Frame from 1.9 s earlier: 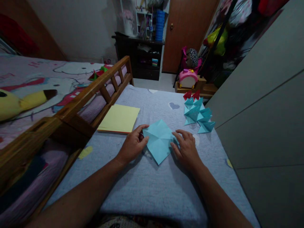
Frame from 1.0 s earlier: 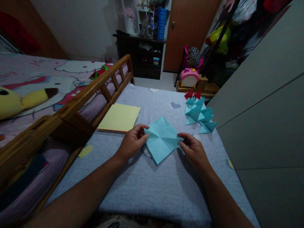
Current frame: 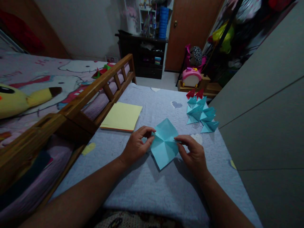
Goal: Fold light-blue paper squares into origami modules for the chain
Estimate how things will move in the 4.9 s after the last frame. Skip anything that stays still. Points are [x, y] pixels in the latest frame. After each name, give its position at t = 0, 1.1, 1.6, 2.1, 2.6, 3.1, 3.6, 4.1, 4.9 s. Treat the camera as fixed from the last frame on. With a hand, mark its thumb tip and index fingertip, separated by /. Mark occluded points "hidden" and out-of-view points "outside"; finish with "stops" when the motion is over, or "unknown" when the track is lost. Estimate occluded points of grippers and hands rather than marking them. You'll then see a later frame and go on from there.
light-blue origami paper square: [165, 142] [167, 154] [159, 147] [159, 147] [157, 147] [158, 146] [158, 146] [159, 146] [160, 144]
left hand: [153, 137]/[156, 133] [167, 148]/[169, 150] [162, 138]/[160, 140] [158, 138]/[158, 137] [159, 138]/[159, 136] [155, 138]/[158, 134] [150, 153]/[155, 147] [153, 151]/[156, 153] [155, 148]/[154, 147]
right hand: [179, 144]/[176, 141] [172, 148]/[173, 148] [178, 153]/[173, 144] [166, 152]/[169, 138] [163, 156]/[163, 140] [164, 154]/[163, 141] [165, 153]/[164, 141] [164, 154]/[163, 137] [166, 150]/[165, 139]

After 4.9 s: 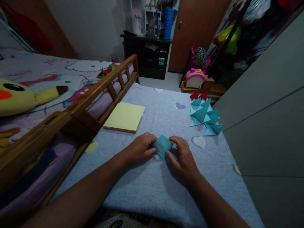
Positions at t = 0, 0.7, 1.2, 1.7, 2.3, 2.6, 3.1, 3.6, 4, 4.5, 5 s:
light-blue origami paper square: [162, 146] [164, 143] [164, 143] [161, 144] [160, 145] [160, 144] [157, 147] [156, 144] [160, 148] [161, 146] [162, 146]
left hand: [157, 150]/[156, 149] [161, 154]/[162, 154] [162, 159]/[161, 159] [162, 169]/[165, 158] [164, 187]/[164, 161] [164, 187]/[164, 164] [165, 188]/[165, 163] [164, 187]/[164, 163] [164, 187]/[165, 163] [163, 184]/[165, 164] [160, 168]/[164, 157]
right hand: [169, 152]/[168, 141] [168, 150]/[167, 137] [171, 149]/[169, 138] [173, 147]/[170, 146] [167, 155]/[163, 154] [170, 164]/[159, 156] [165, 151]/[158, 140] [151, 148]/[153, 127] [158, 137]/[161, 123] [168, 145]/[171, 128] [177, 139]/[175, 139]

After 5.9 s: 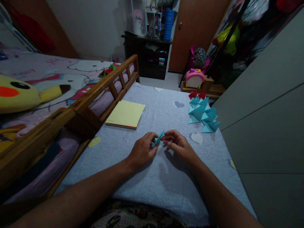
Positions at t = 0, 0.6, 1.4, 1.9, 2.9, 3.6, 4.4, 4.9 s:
light-blue origami paper square: [158, 139] [161, 136] [160, 130] [161, 130] [159, 131] [158, 129] [158, 132] [158, 130]
left hand: [156, 145]/[159, 141] [161, 142]/[161, 139] [158, 139]/[157, 135] [159, 139]/[159, 136] [160, 140]/[157, 140] [159, 138]/[156, 138] [158, 139]/[157, 136] [158, 137]/[154, 130]
right hand: [166, 143]/[166, 136] [161, 144]/[161, 142] [170, 137]/[176, 130] [171, 138]/[170, 132] [170, 138]/[174, 131] [172, 138]/[170, 133] stops

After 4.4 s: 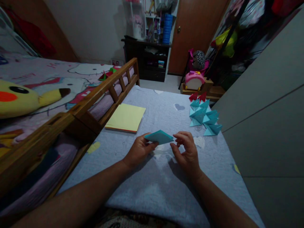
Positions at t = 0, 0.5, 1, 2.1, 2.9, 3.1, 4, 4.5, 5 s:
left hand: [159, 144]/[158, 141] [160, 142]/[155, 135] [159, 143]/[152, 128] [160, 146]/[156, 133] [159, 149]/[162, 145] [158, 149]/[163, 142] [157, 146]/[162, 143] stops
right hand: [173, 144]/[173, 137] [173, 144]/[172, 138] [173, 143]/[171, 137] [172, 145]/[170, 141] [172, 145]/[168, 146] [171, 146]/[167, 147] [174, 142]/[173, 141] [174, 144]/[171, 142] [171, 148]/[169, 142]

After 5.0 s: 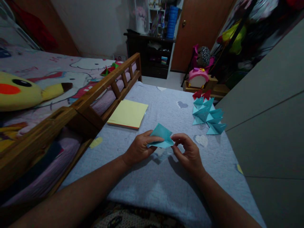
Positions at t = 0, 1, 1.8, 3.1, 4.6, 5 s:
light-blue origami paper square: [161, 136] [162, 137] [162, 136] [161, 136] [162, 141] [166, 148]
left hand: [159, 145]/[164, 142] [159, 146]/[166, 134] [159, 145]/[163, 136] [161, 146]/[164, 143] [161, 149]/[166, 143] [162, 156]/[169, 153]

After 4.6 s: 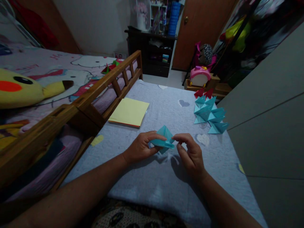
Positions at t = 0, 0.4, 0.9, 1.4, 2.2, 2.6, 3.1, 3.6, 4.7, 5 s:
light-blue origami paper square: [164, 139] [167, 146] [167, 145] [163, 136] [163, 136] [164, 137] [165, 140] [163, 136] stops
left hand: [162, 147]/[167, 142] [163, 154]/[171, 152] [164, 153]/[170, 152] [162, 145]/[166, 139] [163, 147]/[166, 145] [164, 148]/[166, 147] [166, 150]/[166, 154] [164, 145]/[164, 146] [164, 143]/[162, 145] [164, 144]/[161, 144]
right hand: [179, 145]/[174, 139] [170, 141]/[171, 142] [176, 138]/[175, 138] [174, 145]/[172, 144] [172, 148]/[165, 145] [169, 149]/[167, 149] [171, 146]/[169, 148] [176, 146]/[174, 142] [171, 144]/[171, 146] [171, 144]/[171, 147]

